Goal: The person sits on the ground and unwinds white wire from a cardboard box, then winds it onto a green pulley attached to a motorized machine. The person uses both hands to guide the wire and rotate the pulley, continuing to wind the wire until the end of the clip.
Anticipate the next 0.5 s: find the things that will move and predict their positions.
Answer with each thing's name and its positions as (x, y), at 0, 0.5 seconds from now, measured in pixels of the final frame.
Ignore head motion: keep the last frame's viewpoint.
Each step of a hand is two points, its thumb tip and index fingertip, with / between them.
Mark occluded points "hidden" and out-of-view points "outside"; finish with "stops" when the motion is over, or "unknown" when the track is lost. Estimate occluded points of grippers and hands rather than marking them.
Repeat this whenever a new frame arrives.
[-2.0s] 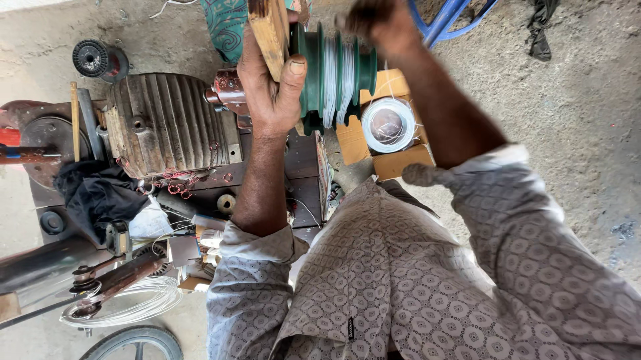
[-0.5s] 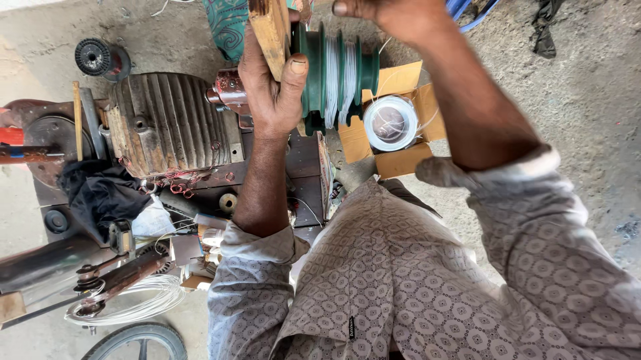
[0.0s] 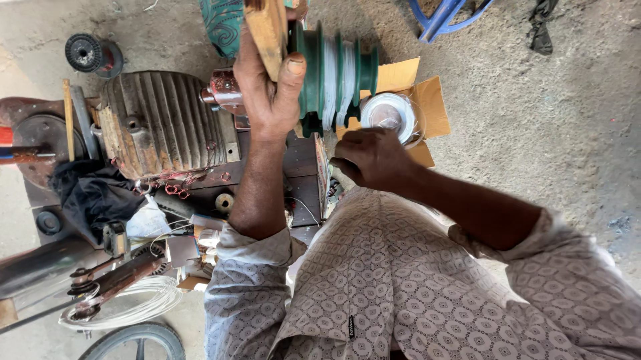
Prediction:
right hand: (329, 159)/(337, 154) (331, 36)/(332, 42)

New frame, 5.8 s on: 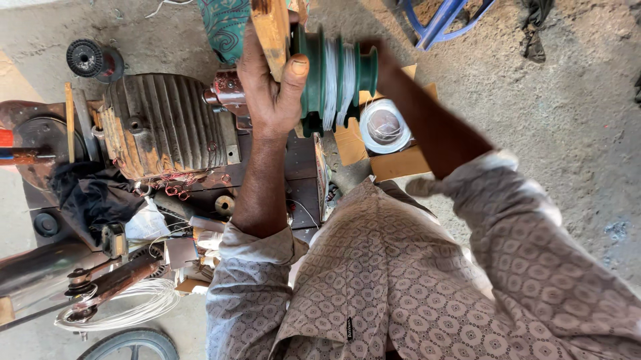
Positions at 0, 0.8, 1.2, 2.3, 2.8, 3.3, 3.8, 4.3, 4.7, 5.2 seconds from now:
white wire: (339, 82) (337, 84) (339, 84) (326, 71) (316, 61) (306, 52) (332, 76) (327, 84) (336, 48) (334, 34)
green stepped pulley with wooden bar: (330, 78) (330, 80) (327, 78) (317, 56) (303, 49) (290, 43) (314, 58) (307, 69) (325, 35) (315, 17)
small black wire guide: hidden outside (341, 168) hidden hidden hidden (356, 31) (351, 45) (343, 16) outside
left hand: (301, 70)/(283, 15) (299, 64)/(282, 12) (303, 70)/(282, 10) (298, 95)/(293, 95) unknown
right hand: (330, 42)/(321, 39) (329, 2)/outside (325, 168)/(333, 166) (335, 32)/(345, 24) unknown

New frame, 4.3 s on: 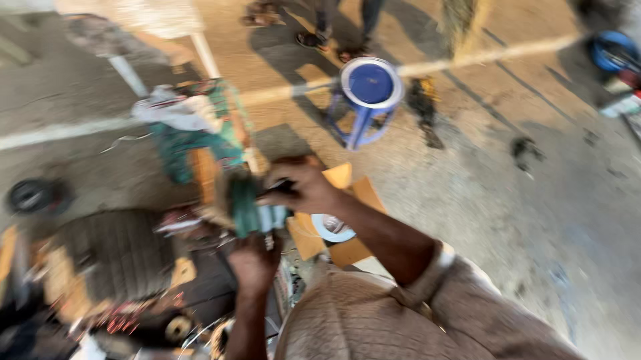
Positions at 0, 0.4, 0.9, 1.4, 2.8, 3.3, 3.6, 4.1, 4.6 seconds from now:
white wire: (268, 214) (272, 186) (269, 176) (268, 179) (270, 190) (265, 215) (274, 193) (275, 188) (272, 185)
green stepped pulley with wooden bar: (250, 205) (262, 178) (252, 167) (257, 171) (264, 184) (265, 189) (270, 184) (267, 186) (265, 183)
small black wire guide: (281, 187) (272, 168) (260, 145) (248, 122) hidden hidden (272, 136) hidden hidden
left hand: (276, 232)/(264, 232) (277, 211)/(264, 205) (271, 205)/(259, 196) (275, 204)/(256, 200) (279, 211)/(260, 196) (276, 228)/(265, 222) (276, 242)/(262, 218) (271, 238)/(268, 223) (275, 228)/(268, 222)
right hand: (270, 203)/(276, 189) (241, 161)/(243, 148) (228, 154)/(230, 139) (230, 158)/(233, 142) (241, 189)/(250, 170) (248, 203)/(262, 183) (242, 149)/(257, 142) (246, 148)/(243, 150) (258, 152)/(246, 157)

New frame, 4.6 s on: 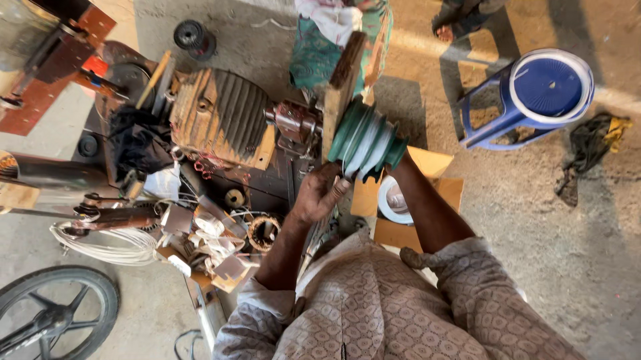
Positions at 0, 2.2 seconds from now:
left hand: (347, 183)/(345, 173) (315, 188)/(335, 173)
right hand: (376, 105)/(362, 103) (375, 71)/(389, 62)

